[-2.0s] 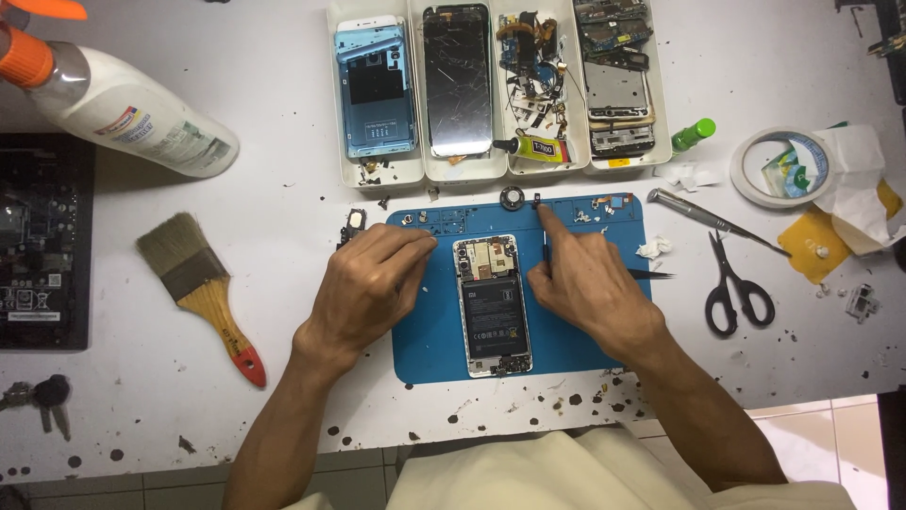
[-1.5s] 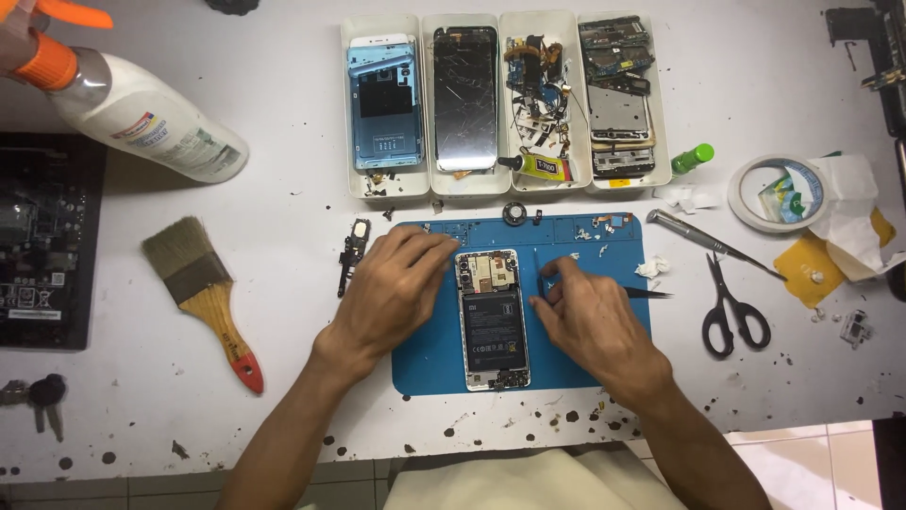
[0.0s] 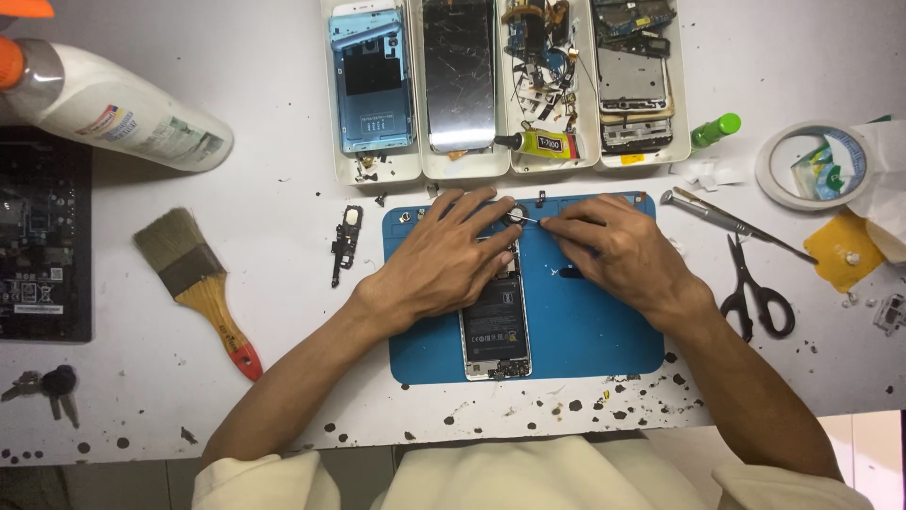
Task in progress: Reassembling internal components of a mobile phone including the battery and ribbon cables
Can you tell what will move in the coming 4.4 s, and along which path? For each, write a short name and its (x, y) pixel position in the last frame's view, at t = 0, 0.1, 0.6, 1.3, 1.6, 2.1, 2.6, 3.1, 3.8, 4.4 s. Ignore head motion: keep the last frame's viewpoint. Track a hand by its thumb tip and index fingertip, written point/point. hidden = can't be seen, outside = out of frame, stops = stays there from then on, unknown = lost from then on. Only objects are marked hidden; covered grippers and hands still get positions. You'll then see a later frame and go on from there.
small black precision screwdriver: (539, 222) (535, 222) (549, 224) (546, 223) (565, 233) (623, 218) (747, 160) (662, 195) (615, 197) (544, 256)
left hand: (513, 257)/(518, 234) (513, 254)/(516, 233) (509, 251)/(517, 233) (512, 255)/(517, 234) (513, 259)/(515, 236) (466, 244)/(483, 227) (247, 214)/(263, 244) (306, 199)/(299, 211) (291, 200)/(280, 180) (331, 210)/(330, 207)
right hand: (555, 230)/(543, 223) (547, 232)/(536, 226) (567, 231)/(556, 226) (563, 231)/(552, 228) (580, 238)/(572, 238) (628, 218)/(644, 167) (745, 162)/(769, 116) (671, 176)/(676, 151) (611, 191)/(621, 166) (541, 240)/(546, 224)

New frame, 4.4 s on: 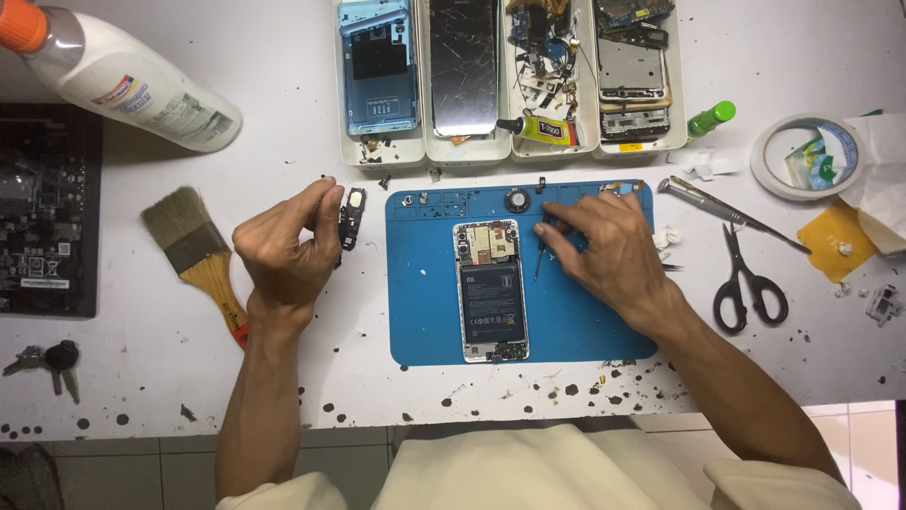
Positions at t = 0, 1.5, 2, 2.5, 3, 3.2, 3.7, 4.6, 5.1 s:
small sensor with orange ribbon cable: (621, 187) (621, 187) (617, 180) (633, 179) (605, 199) (582, 214) (476, 238) (468, 240) (484, 232)
left hand: (338, 185)/(337, 182) (333, 189)/(332, 196) (334, 190)/(333, 196) (348, 195)/(350, 196) (401, 218)/(401, 205) (401, 219)/(401, 218) (404, 224)/(404, 220) (463, 260)/(463, 227) (435, 237)/(442, 217)
right hand: (541, 223)/(546, 209) (634, 191)/(629, 177) (635, 193)/(627, 167) (637, 194)/(635, 172) (610, 205)/(605, 198) (600, 231)/(585, 214) (504, 229)/(496, 220) (485, 236)/(467, 219) (496, 229)/(494, 200)

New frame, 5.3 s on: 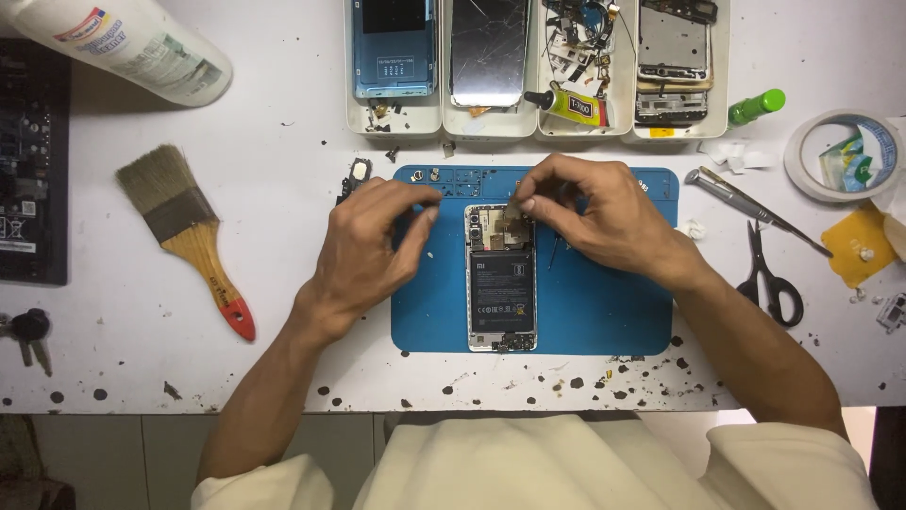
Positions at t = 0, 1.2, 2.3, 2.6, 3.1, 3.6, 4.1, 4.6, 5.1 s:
small sensor with orange ribbon cable: (515, 213) (483, 222) (488, 223) stops
left hand: (434, 208)/(447, 196) (453, 243)/(472, 243) (460, 244)/(476, 244) (468, 252)/(476, 248) (469, 257)/(478, 249) (457, 244)/(472, 242) (457, 246)/(480, 243) (458, 248)/(480, 243) (456, 246)/(470, 243)
right hand: (527, 201)/(521, 191) (489, 220)/(480, 218) (513, 192)/(496, 186) (542, 160)/(527, 150) (512, 194)/(503, 184) (508, 225)/(506, 221) (504, 242)/(501, 238) (491, 231)/(492, 210) (500, 230)/(504, 225)

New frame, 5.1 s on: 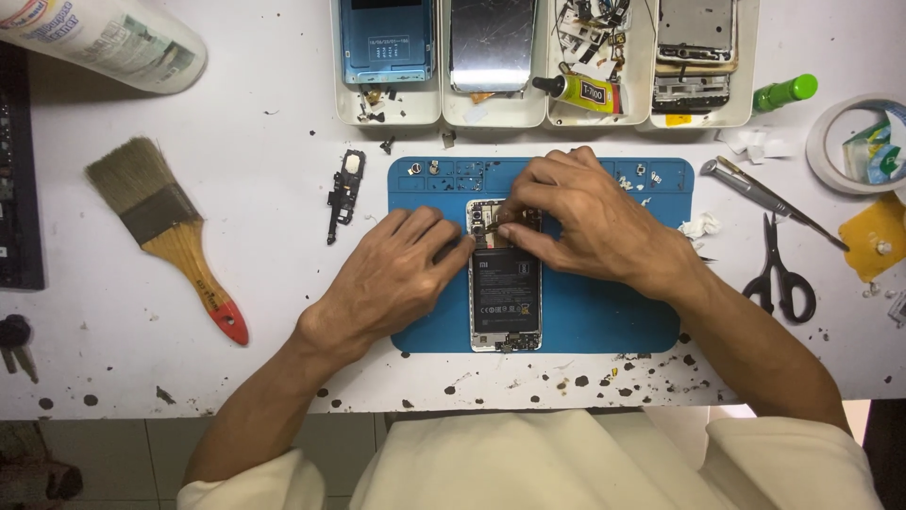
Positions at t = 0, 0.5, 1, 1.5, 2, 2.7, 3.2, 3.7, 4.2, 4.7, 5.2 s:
small sensor with orange ribbon cable: (497, 224) (549, 181) (583, 200) (572, 204) (576, 197) (577, 197) (536, 200) (538, 201) (534, 197) (554, 213) (559, 210)
phone motherboard with metal shields: (498, 224) (498, 224) (498, 224) (505, 222) (506, 230) (511, 252) (508, 229) stops
left hand: (458, 248)/(473, 243) (467, 242)/(483, 226) (481, 255)/(505, 230) (471, 251)/(498, 203) (470, 249)/(500, 211) (489, 261)/(509, 249) (482, 242)/(493, 218) (486, 254)/(492, 198) (484, 256)/(491, 203) (483, 254)/(489, 209) (487, 252)/(500, 217)
right hand: (505, 229)/(509, 224) (555, 189)/(562, 181) (590, 205)/(592, 158) (578, 213)/(579, 172) (580, 206)/(577, 162) (588, 202)/(596, 175) (546, 235)/(541, 197) (542, 235)/(541, 193) (538, 251)/(541, 192) (561, 219)/(559, 208) (564, 219)/(571, 189)

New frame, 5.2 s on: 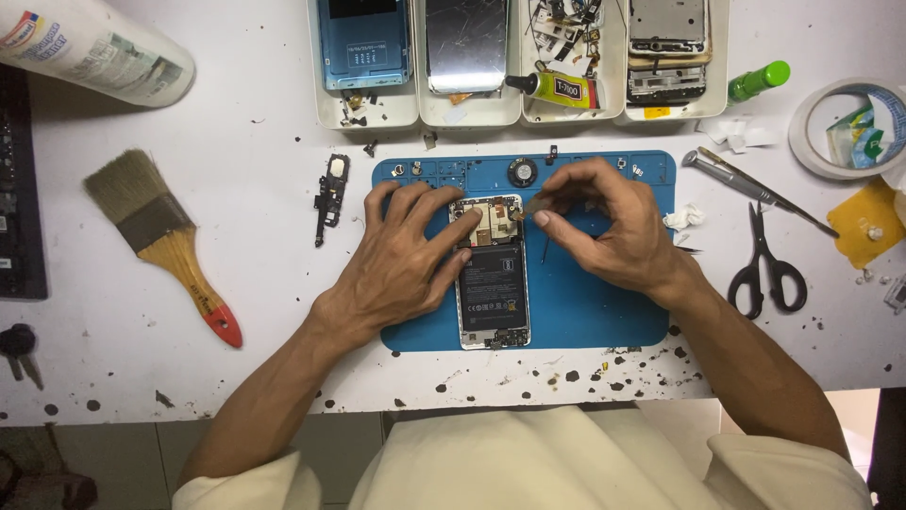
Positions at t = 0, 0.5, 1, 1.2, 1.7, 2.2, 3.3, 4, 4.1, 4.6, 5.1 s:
small sensor with orange ribbon cable: (535, 204) (527, 204) (552, 180) (540, 188) (526, 185) (534, 182) (527, 213) (492, 221) (489, 222) (487, 225) (481, 228)
left hand: (468, 249)/(480, 214) (448, 231)/(465, 208) (436, 217)/(447, 205) (441, 218)/(454, 207) (448, 220)/(454, 214) (446, 222)/(455, 216) (442, 220)/(455, 212) (439, 221)/(457, 217) (438, 221)/(458, 216) (437, 219)/(453, 224) (459, 232)/(459, 220)
right hand: (540, 213)/(545, 183) (537, 214)/(531, 169) (562, 194)/(568, 171) (559, 193)/(563, 180) (538, 208)/(532, 184) (537, 196)/(532, 174) (540, 210)/(536, 194) (505, 227)/(499, 204) (500, 226)/(494, 204) (495, 226)/(490, 214) (498, 221)/(493, 223)

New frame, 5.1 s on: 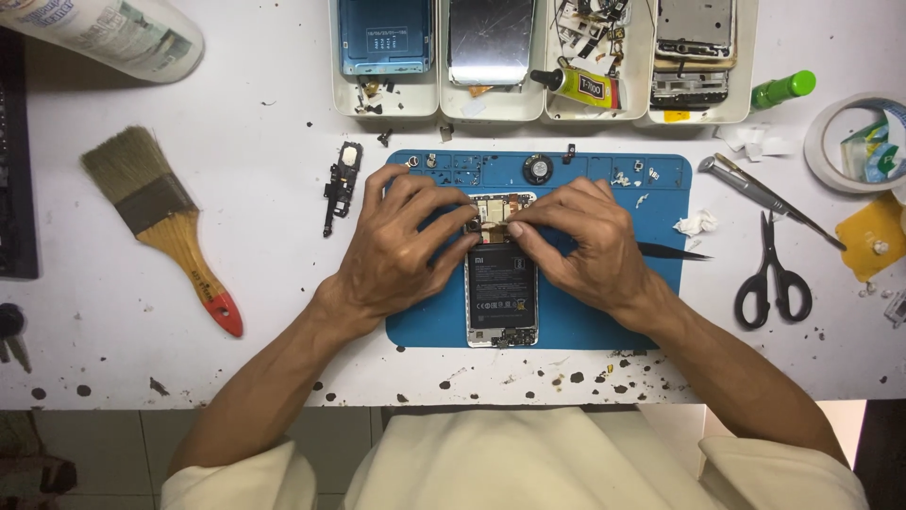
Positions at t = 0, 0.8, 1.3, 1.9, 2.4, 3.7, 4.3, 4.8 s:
small sensor with orange ribbon cable: (498, 225) (515, 222) (506, 221) (507, 226) (523, 220) (576, 182) (564, 174) (549, 175)
left hand: (475, 229)/(476, 216) (474, 225)/(475, 227) (474, 224)/(477, 229) (484, 235)/(487, 239) (467, 214)/(472, 217) (523, 294)/(535, 246) (517, 293)/(528, 259) (524, 300)/(530, 258)
right hand: (516, 219)/(511, 221) (534, 214)/(521, 210) (537, 221)/(509, 203) (534, 221)/(508, 209) (538, 217)/(528, 207) (578, 199)/(575, 167) (575, 190)/(568, 169) (565, 188)/(556, 171)

